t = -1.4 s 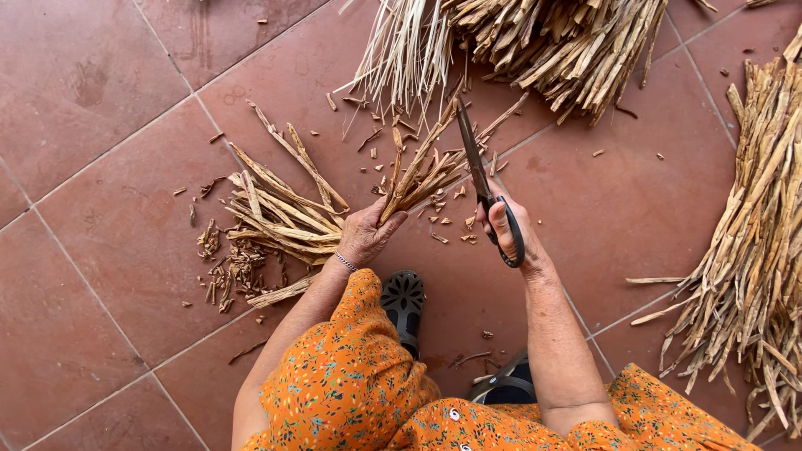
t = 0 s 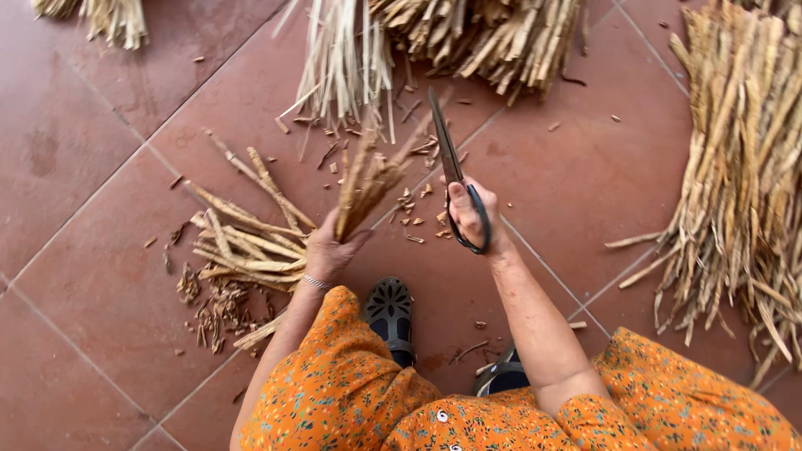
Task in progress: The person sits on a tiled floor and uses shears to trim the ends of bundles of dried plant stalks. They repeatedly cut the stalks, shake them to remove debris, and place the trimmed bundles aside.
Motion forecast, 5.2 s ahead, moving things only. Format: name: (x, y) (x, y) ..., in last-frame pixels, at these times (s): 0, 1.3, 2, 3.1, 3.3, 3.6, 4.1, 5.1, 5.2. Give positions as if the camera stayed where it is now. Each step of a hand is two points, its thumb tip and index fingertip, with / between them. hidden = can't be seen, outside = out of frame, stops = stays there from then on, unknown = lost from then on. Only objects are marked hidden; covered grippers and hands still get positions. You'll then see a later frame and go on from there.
black-handled shears: (456, 182) (416, 229) stops
loose bunch of trimmed stalks: (360, 194) outside (715, 180) stops
thick bundle of tan stalks: (470, 19) (470, 19) (470, 19) (470, 19) (470, 19) outside outside outside outside
tied bundle of brown stalks: (533, 31) (533, 31) (533, 31) (533, 31) (533, 31) (533, 31) (533, 31) outside outside
left hand: (367, 232)/(349, 202) outside (627, 215)/(622, 187) outside outside outside (462, 24)/outside outside outside
right hand: (449, 187)/(444, 182) (740, 168)/(782, 93) (773, 170)/(745, 157) (741, 189)/(722, 185) (667, 189)/(648, 187) (583, 212)/(575, 216) (540, 87)/(565, 81) (525, 28)/outside (543, 28)/(572, 5)

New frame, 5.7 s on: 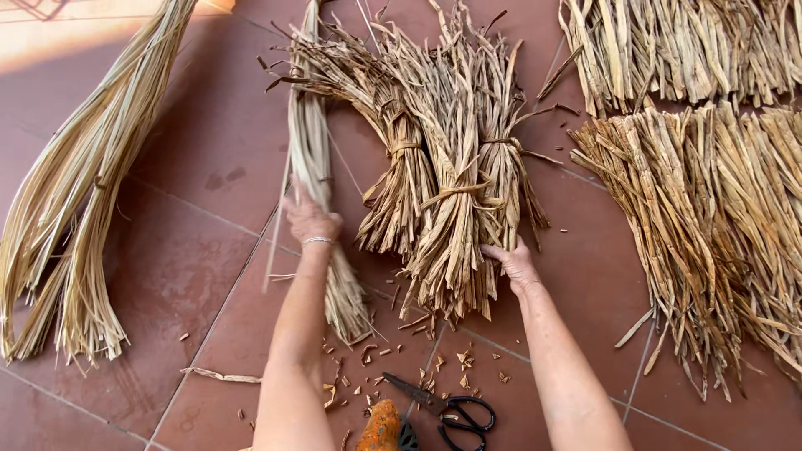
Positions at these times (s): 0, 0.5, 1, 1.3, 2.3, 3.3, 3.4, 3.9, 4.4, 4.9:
black-handled shears: (440, 407) (440, 407) (440, 407) (440, 407) (440, 407) (438, 401) (441, 394) (506, 370) (417, 337) (440, 302)
thick bundle of tan stalks: (456, 194) (444, 194) (446, 197) (442, 191) (151, 264) (211, 225) stops
curved tied bundle of stalks: (403, 150) (403, 150) (403, 150) (400, 155) (147, 323) (166, 296) stops
bundle of thin pale strips: (313, 188) (98, 229) (178, 369) stops
single long bent stalk: (244, 380) (244, 380) (244, 380) (244, 380) (244, 380) (311, 332) (314, 307) (190, 287) (220, 316) (265, 317)
left hand: (332, 217)/(286, 178) (137, 231)/(83, 230) (357, 177)/(326, 157) (434, 190)/(385, 170) (243, 302)/(232, 292) (299, 346)/(294, 343) (297, 327)/(293, 325) (218, 309)/(174, 292) (188, 361)/(169, 322) (254, 332)/(249, 327)
right hand: (482, 249)/(500, 231) (470, 252)/(477, 229) (477, 240)/(513, 223) (468, 226)/(486, 209) (327, 270)/(333, 250) (455, 426)/(457, 402) (457, 415)/(463, 390) (495, 384)/(514, 368) (421, 356)/(424, 334) (446, 322)/(449, 301)

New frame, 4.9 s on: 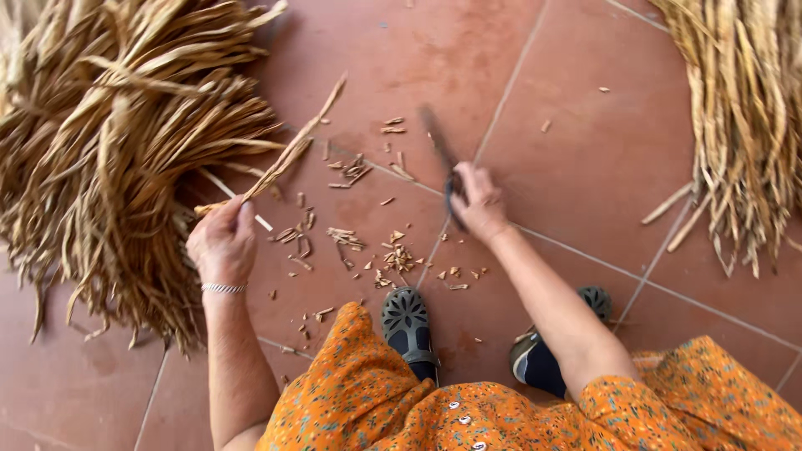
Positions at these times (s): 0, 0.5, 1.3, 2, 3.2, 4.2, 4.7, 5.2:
black-handled shears: (449, 173) (413, 213) (409, 217) (376, 227) (451, 183) (435, 138) (446, 114) (453, 104)
thick bundle of tan stalks: (113, 78) (113, 78) (113, 78) (113, 78) (85, 140) (302, 197) (350, 168) (375, 159)
single long bent stalk: (257, 188) (192, 297) (202, 282) (195, 350) outside (214, 260) (255, 239) (301, 227)
flat stalk used as a binding: hidden hidden hidden hidden hidden (311, 191) (348, 160) (374, 158)
left hand: (247, 202)/(242, 198) (231, 258)/(241, 258) (294, 153)/(291, 152) (332, 211)/(329, 202) (89, 135)/(76, 146) (317, 199)/(273, 188) (348, 170)/(336, 171) (357, 167)/(353, 165)
right hand: (454, 193)/(458, 170) (410, 239)/(406, 213) (418, 228)/(408, 210) (380, 239)/(378, 219) (458, 208)/(464, 171) (456, 136)/(435, 123) (471, 96)/(441, 97) (396, 153)/(390, 145)

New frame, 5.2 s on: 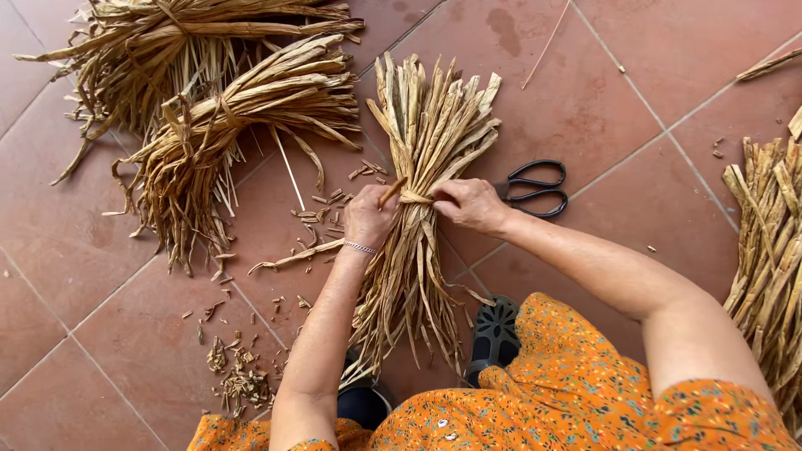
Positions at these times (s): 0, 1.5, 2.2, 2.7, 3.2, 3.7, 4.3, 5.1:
thick bundle of tan stalks: (415, 203) (416, 210) (361, 191) (338, 183) stops
single long bent stalk: (320, 248) (322, 265) (309, 275) (297, 283) (344, 273) hidden hidden hidden
flat stalk used as a binding: (415, 198) (475, 189) (482, 189) (480, 207) (430, 214) (274, 249) hidden hidden
small handful of dried stalks: hidden hidden hidden hidden hidden hidden (416, 207) (436, 212)
left hand: (396, 196)/(394, 192) (419, 221)/(374, 195) (359, 203)/(346, 178) (408, 197)/(384, 174) (402, 173)/(417, 180) (125, 217)/(148, 212) (430, 170)/(422, 166) (459, 200)/(459, 205)
right hand: (436, 205)/(434, 195) (464, 194)/(460, 201) (479, 186)/(472, 195) (477, 195)/(474, 202) (449, 244)/(444, 249) (455, 272)/(458, 273) (469, 239)/(471, 229) (481, 188)/(473, 186)

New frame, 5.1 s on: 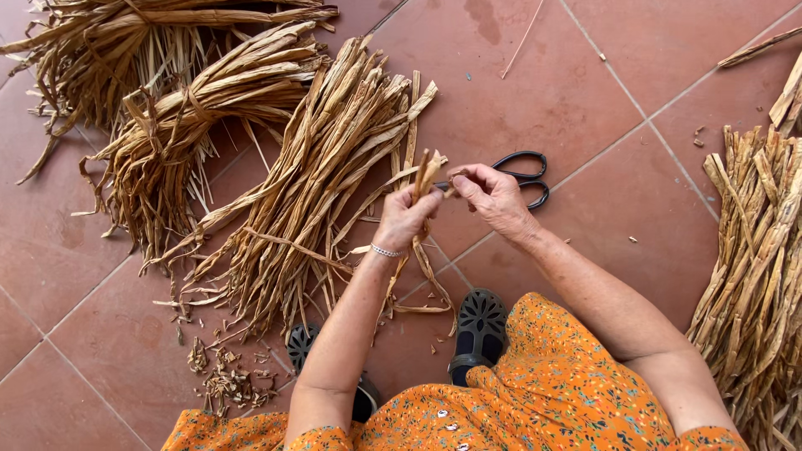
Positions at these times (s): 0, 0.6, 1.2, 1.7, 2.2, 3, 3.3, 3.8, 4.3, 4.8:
black-handled shears: (501, 183) (488, 184) (476, 208) (462, 246) (459, 250) (487, 222) (474, 230) (470, 234) (495, 216) (490, 218)
small handful of dried stalks: (416, 207) (414, 215) (384, 220) (389, 216) (395, 218) (406, 186) (410, 182) (410, 197) (380, 176) (397, 172)
left hand: (438, 194)/(439, 199) (434, 204)/(432, 206) (399, 207)/(403, 208) (403, 204)/(407, 207) (411, 206)/(416, 210) (424, 163)/(415, 165) (430, 180)/(420, 173) (433, 195)/(430, 186) (392, 169)/(387, 172) (411, 164)/(398, 163)
right hand: (460, 182)/(453, 179) (480, 173)/(478, 171) (497, 230)/(493, 196) (470, 261)/(460, 234) (462, 262)/(457, 239) (481, 232)/(477, 224) (477, 241)/(473, 227) (469, 245)/(465, 232) (487, 226)/(483, 217) (483, 232)/(481, 218)

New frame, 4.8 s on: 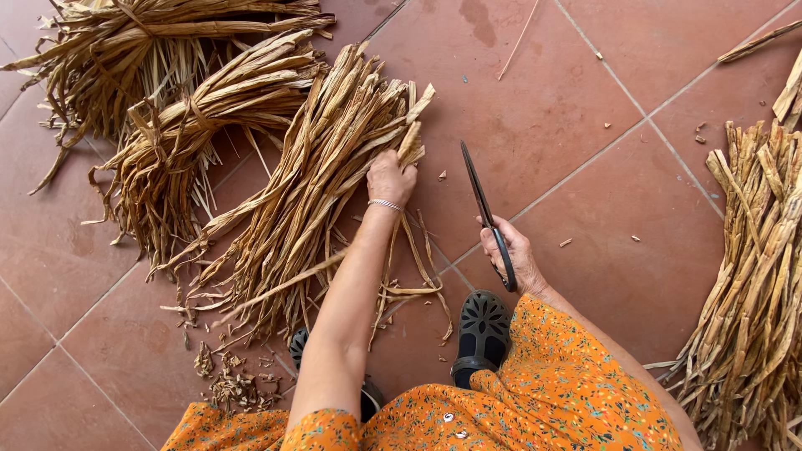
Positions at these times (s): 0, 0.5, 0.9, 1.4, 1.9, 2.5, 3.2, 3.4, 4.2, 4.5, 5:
black-handled shears: (489, 219) (484, 218) (485, 217) (482, 218) (465, 240) (459, 243) (495, 216) (481, 225) (475, 231) (471, 232) (481, 231)
small handful of dried stalks: (396, 175) (407, 232) (409, 234) (405, 236) (408, 211) (405, 212) (381, 184) (381, 177) (406, 211) stops
left hand: (410, 167)/(397, 166) (418, 231)/(422, 215) (422, 237)/(425, 231) (417, 240)/(417, 235) (425, 197)/(432, 202) (420, 203)/(426, 211) (394, 177)/(386, 175) (386, 164)/(379, 160) (429, 211)/(424, 205) (423, 212)/(425, 202) (413, 214)/(418, 208)
right hand: (482, 233)/(480, 219) (488, 222)/(471, 218) (491, 222)/(472, 216) (486, 227)/(470, 216) (454, 255)/(466, 226) (460, 255)/(454, 234) (487, 227)/(484, 218) (475, 235)/(473, 220) (471, 241)/(466, 226) (470, 243)/(466, 225) (478, 235)/(468, 235)

